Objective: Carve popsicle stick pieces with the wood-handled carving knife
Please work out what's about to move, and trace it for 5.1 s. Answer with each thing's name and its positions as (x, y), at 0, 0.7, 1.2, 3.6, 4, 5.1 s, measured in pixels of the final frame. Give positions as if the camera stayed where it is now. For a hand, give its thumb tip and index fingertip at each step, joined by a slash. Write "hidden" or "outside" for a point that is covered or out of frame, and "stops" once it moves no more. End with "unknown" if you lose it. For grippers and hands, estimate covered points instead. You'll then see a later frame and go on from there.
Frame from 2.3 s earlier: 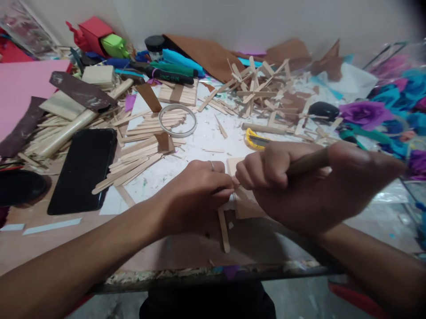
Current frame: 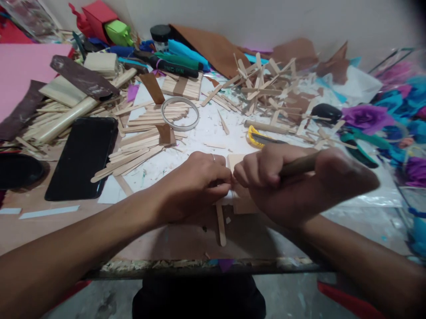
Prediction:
wood-handled carving knife: (292, 167) (337, 123) (305, 132) (302, 155) (292, 136) (332, 129)
carved popsicle stick piece: hidden (242, 179) (264, 142) hidden hidden (238, 159)
left hand: (228, 182)/(224, 196) (237, 179)/(232, 181) (248, 160)/(226, 157) (230, 185)/(244, 194) unknown

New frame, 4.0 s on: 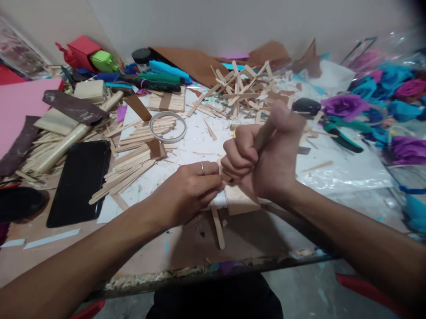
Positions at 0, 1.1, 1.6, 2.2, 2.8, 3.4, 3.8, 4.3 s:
wood-handled carving knife: (261, 140) (287, 132) (279, 132) (299, 135) (251, 167) (242, 167) (248, 160) (289, 125)
carved popsicle stick piece: hidden (225, 163) (229, 163) (231, 159) (220, 162) (221, 167) (223, 163) (232, 178)
right hand: (281, 75)/(264, 159) (321, 66)/(295, 146) (346, 44)/(287, 147) (256, 124)/(257, 152) (227, 168)/(224, 168) (223, 171)/(226, 171) (225, 171)/(231, 163) (296, 81)/(260, 150)

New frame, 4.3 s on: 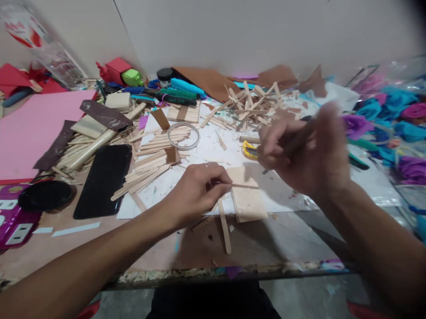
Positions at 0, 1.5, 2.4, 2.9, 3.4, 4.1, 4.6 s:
wood-handled carving knife: (296, 143) (275, 167) (308, 140) (264, 158) (263, 159) (293, 151) (269, 165)
carved popsicle stick piece: (241, 185) hidden (247, 180) (235, 166) (234, 169) (221, 152) (214, 152)
left hand: (231, 186)/(230, 192) (233, 195)/(240, 200) (238, 181)/(236, 184) (241, 171)/(228, 173) (236, 172)/(233, 173) (232, 164)/(217, 167) (230, 164)/(214, 167)
right hand: (302, 110)/(270, 161) (291, 116)/(279, 187) (281, 118)/(285, 155) (240, 155)/(264, 168) (239, 157)/(262, 169) (311, 130)/(257, 147) (258, 151)/(253, 181)

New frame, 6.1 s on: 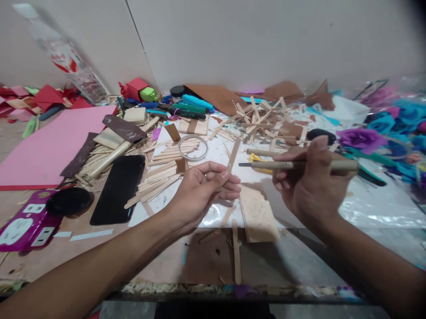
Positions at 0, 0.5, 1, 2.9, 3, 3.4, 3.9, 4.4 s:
wood-handled carving knife: (296, 166) (287, 165) (284, 168) (303, 177) (304, 177) (263, 195) (276, 193) (295, 190)
carved popsicle stick piece: (233, 158) (240, 158) (233, 158) (235, 164) (235, 164) (240, 178) (236, 164) (238, 164)
left hand: (239, 173)/(229, 174) (239, 172)/(228, 172) (238, 172)/(225, 178) (242, 178)/(229, 183) (243, 178)/(229, 184) (250, 184)/(235, 189) (240, 173)/(230, 181) (243, 176)/(231, 183)
right hand: (312, 134)/(281, 161) (311, 130)/(274, 160) (294, 140)/(269, 163) unknown

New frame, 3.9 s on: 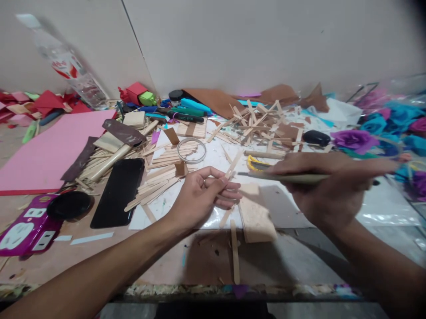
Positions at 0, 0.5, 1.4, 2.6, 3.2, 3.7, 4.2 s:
wood-handled carving knife: (272, 193) (288, 190) (285, 193) (289, 194) (288, 198) (289, 201) (296, 209)
left hand: (237, 175)/(228, 182) (240, 177)/(229, 184) (240, 177)/(228, 183) (238, 179)/(229, 185) (240, 181)/(231, 188) stops

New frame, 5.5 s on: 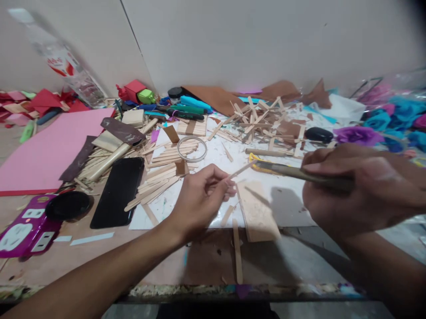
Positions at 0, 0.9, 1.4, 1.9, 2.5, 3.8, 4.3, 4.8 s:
wood-handled carving knife: (316, 178) (297, 192) (278, 196) (269, 192) (292, 179) (267, 192) (269, 196) (330, 167)
carved popsicle stick piece: (239, 172) (247, 186) (245, 186) (241, 186) (246, 176) (240, 176) (239, 180) (245, 172)
left hand: (234, 179)/(230, 185) (235, 197)/(239, 200) (237, 202)/(246, 203) (234, 197)/(240, 199) (233, 188)/(239, 192) (233, 188)/(238, 191) (232, 191)/(238, 195) (231, 179)/(230, 178)
right hand: (346, 161)/(287, 175) (253, 189)/(253, 185) (252, 185)/(247, 188) (250, 191)/(247, 191) (254, 180)/(252, 176) (248, 177)/(251, 180) (248, 182)/(244, 185) outside/(300, 162)

